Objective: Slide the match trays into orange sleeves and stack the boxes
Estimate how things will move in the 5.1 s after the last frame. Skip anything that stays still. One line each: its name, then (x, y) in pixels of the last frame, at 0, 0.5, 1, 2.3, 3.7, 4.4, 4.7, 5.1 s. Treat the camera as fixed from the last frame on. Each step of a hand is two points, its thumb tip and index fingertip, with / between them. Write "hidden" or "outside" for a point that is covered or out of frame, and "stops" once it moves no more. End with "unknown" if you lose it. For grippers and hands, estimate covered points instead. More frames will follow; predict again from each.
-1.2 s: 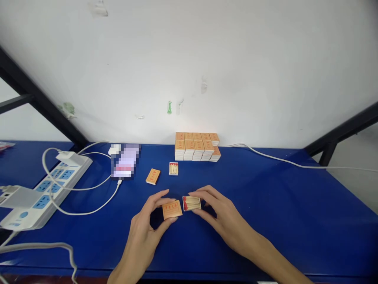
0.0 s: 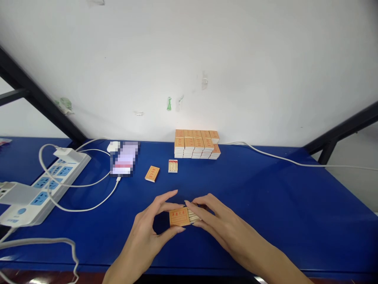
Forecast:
orange matchbox sleeve: (180, 217) (183, 230) (192, 267) (216, 146) stops
white tray of matches: (191, 215) (193, 232) (203, 273) hidden hidden hidden hidden hidden
orange matchbox sleeve: (152, 174) (152, 174) (152, 174) (152, 174) (174, 204) (180, 216) (178, 218) (175, 205)
white tray of matches: (173, 166) (173, 166) (173, 166) (173, 166) (195, 203) (197, 213) (195, 218) (187, 221)
left hand: (183, 225)/(176, 192) (189, 245)/(174, 185) outside/(188, 200) (165, 210)/(159, 185) (174, 207)/(172, 184) (180, 222)/(177, 189) (179, 226)/(172, 189) (169, 200)/(171, 191)
right hand: (199, 222)/(183, 202) (194, 247)/(185, 214) outside/(175, 259) (218, 151)/(221, 139) (196, 205)/(189, 197) (201, 220)/(189, 202) (196, 227)/(190, 208) (181, 232)/(189, 215)

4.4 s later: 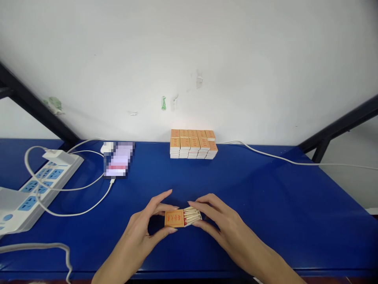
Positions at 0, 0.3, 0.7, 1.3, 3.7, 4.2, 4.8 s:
orange matchbox sleeve: (174, 219) (173, 221) (170, 207) (179, 221) (213, 144) stops
white tray of matches: (192, 215) (189, 221) (180, 225) hidden hidden hidden hidden
left hand: (175, 224)/(172, 191) (173, 229)/(167, 191) (163, 202)/(166, 193) (173, 209)/(177, 200) unknown
right hand: (196, 222)/(184, 204) (191, 229)/(185, 211) (175, 235)/(183, 218) (176, 234)/(176, 208) (213, 149)/(215, 140) (206, 224)/(194, 191) (187, 184)/(186, 173)

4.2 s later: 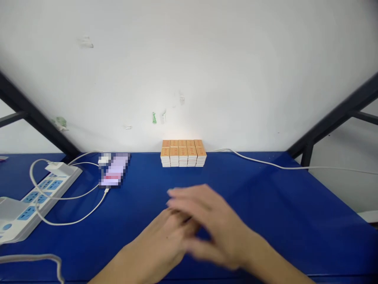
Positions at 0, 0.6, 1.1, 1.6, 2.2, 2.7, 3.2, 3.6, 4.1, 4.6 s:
left hand: (204, 234)/(209, 223) (190, 203)/(199, 196) (175, 194)/(188, 179) (175, 193)/(183, 194) (176, 191)/(183, 194) (176, 191)/(183, 193) (171, 184)/(178, 182) (158, 168)/(157, 164) (155, 163)/(153, 158) (160, 152)/(157, 152)
right hand: (181, 223)/(173, 195) (170, 189)/(172, 180) (201, 170)/(194, 169) (186, 187)/(180, 189) (186, 186)/(180, 187) (186, 186)/(178, 184) (192, 179)/(185, 178) (214, 159)/(207, 163) (215, 157)/(214, 155) (213, 159)/(212, 156)

